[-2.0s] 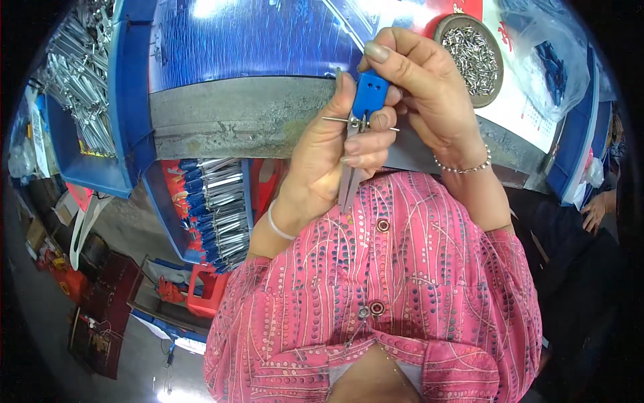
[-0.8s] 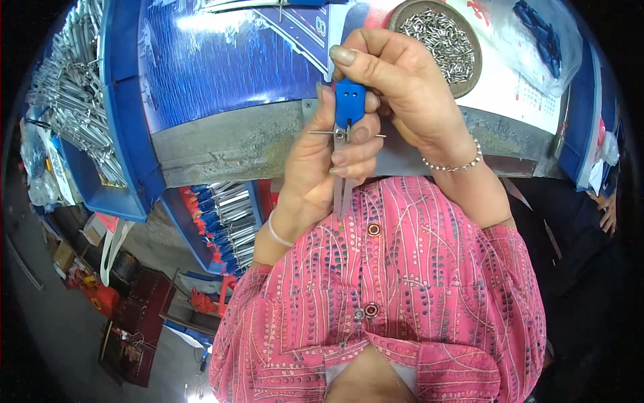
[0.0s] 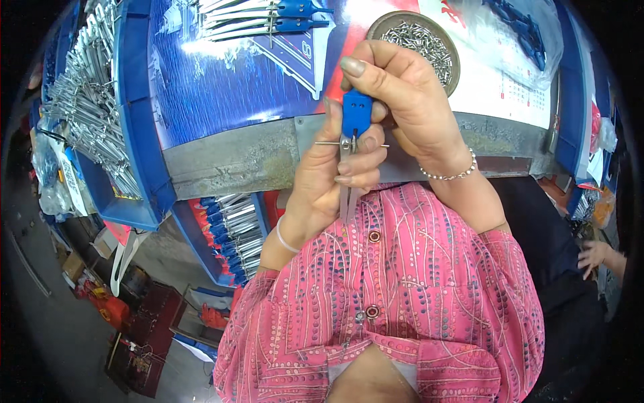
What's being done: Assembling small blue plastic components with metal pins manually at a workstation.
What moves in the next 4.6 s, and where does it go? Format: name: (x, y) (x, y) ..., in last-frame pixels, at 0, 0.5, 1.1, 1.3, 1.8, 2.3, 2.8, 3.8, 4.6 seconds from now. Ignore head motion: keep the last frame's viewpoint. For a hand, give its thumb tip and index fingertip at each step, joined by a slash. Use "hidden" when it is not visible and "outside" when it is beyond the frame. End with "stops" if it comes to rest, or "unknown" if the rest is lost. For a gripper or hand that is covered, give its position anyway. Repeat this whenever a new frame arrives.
metal drawing compass with blue plastic head: (352, 137) (354, 135) (360, 128) (357, 128) (365, 133) (365, 132) (369, 132) (373, 131) (376, 132)
left hand: (322, 98)/(375, 114) (322, 94)/(379, 116) (331, 88)/(382, 104) (327, 91)/(378, 104) (333, 88)/(385, 110) (334, 87)/(384, 111) (340, 92)/(398, 110) (344, 95)/(399, 112) (349, 91)/(394, 115)
right hand: (348, 63)/(354, 82) (350, 65)/(355, 81) (357, 53)/(362, 72) (353, 57)/(359, 76) (360, 67)/(366, 84) (364, 70)/(371, 88) (379, 57)/(379, 78) (377, 57)/(377, 81) (384, 58)/(382, 77)

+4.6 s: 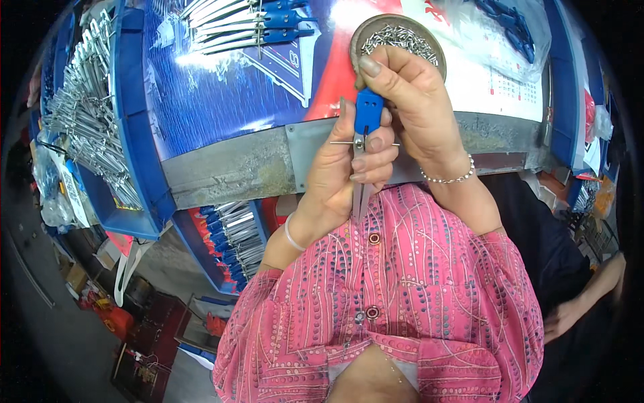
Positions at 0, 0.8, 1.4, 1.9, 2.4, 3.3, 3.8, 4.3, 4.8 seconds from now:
metal drawing compass with blue plastic head: (363, 136) (407, 145) (405, 159) (399, 156) (381, 160) (374, 143) (377, 138) (380, 137) (376, 131)
left hand: (336, 98)/(380, 118) (385, 106)/(423, 132) (388, 122)/(425, 145) (381, 117)/(418, 144) (359, 122)/(401, 143) (349, 107)/(398, 127) (350, 101)/(399, 119) (358, 104)/(405, 122) (347, 96)/(399, 111)
right hand: (366, 64)/(366, 82) (419, 81)/(418, 96) (420, 101)/(412, 108) (413, 92)/(406, 107) (389, 91)/(385, 106) (375, 70)/(375, 87) (377, 65)/(378, 84) (384, 58)/(384, 78) (381, 54)/(374, 69)

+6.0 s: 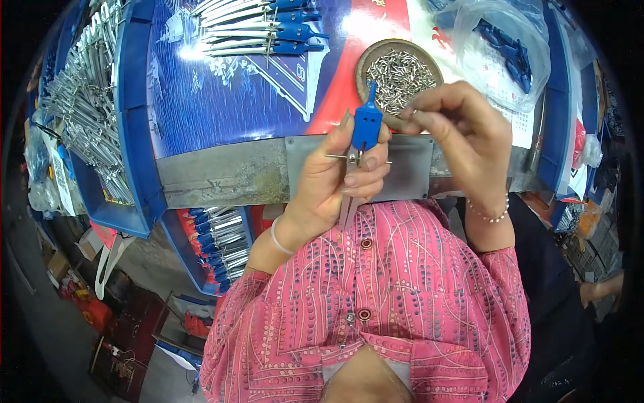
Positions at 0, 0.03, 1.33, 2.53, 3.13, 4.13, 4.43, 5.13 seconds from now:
metal drawing compass with blue plastic head: (359, 151) (362, 151) (385, 167) (369, 150) (373, 154) (380, 171) (383, 168) (393, 163)
small metal pin: (414, 113) (411, 118) hidden (375, 121) hidden hidden hidden (406, 136)
small metal pin: hidden hidden hidden (412, 115) (389, 127) hidden hidden (413, 139)
left hand: (335, 114)/(381, 132) (337, 115)/(382, 132) (377, 137)/(401, 141) (347, 112)/(388, 133) (355, 119)/(387, 138) (383, 134)/(395, 143) (386, 130)/(399, 133) (371, 115)/(410, 135)
right hand: (422, 117)/(420, 105) (418, 123)/(418, 111) (398, 149)/(386, 127) (421, 116)/(405, 102) (404, 132)/(409, 102) (398, 116)/(389, 122) (400, 109)/(387, 114) (422, 103)/(403, 110)

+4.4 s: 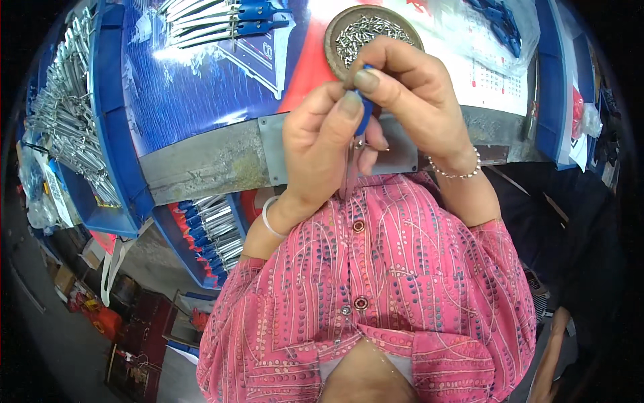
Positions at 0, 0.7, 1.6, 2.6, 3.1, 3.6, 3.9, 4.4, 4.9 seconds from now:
metal drawing compass with blue plastic head: (358, 137) (370, 132) (366, 129) (364, 118) (368, 126) (370, 122) (358, 116) (351, 127) (359, 155)
small metal pin: hidden (382, 102) hidden (373, 87) (381, 97) (381, 90) hidden hidden hidden
small metal pin: hidden (390, 105) hidden (382, 88) (390, 98) (388, 91) hidden hidden hidden
left hand: (357, 95)/(373, 98) (342, 83)/(389, 102) (355, 91)/(385, 103) (349, 79)/(391, 99) (343, 84)/(392, 106) (347, 80)/(395, 105) (335, 81)/(371, 99) (338, 82)/(375, 89) (354, 122)/(373, 108)
right hand: (369, 71)/(357, 79) (395, 63)/(376, 74) (392, 78)/(369, 63) (375, 49)/(365, 65) (388, 57)/(364, 65) (379, 57)/(368, 72) (360, 87)/(350, 72) (368, 63)/(359, 73) (360, 92)/(353, 103)

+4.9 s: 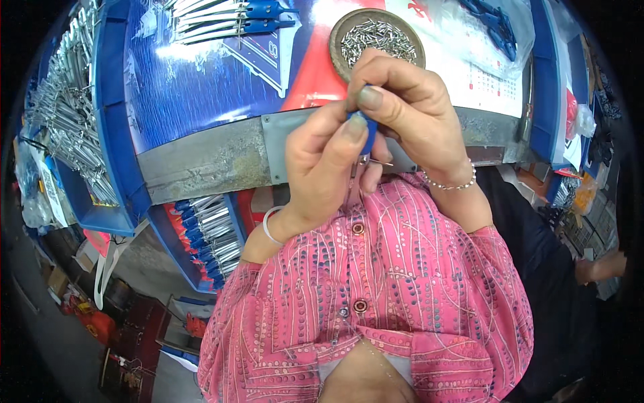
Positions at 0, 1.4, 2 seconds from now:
metal drawing compass with blue plastic head: (363, 153) (357, 145) (365, 125)
left hand: (359, 120)/(377, 108) (370, 118)/(382, 109) (372, 127)/(395, 92)
right hand: (366, 92)/(358, 103) (369, 91)/(360, 99) (419, 43)/(392, 35)

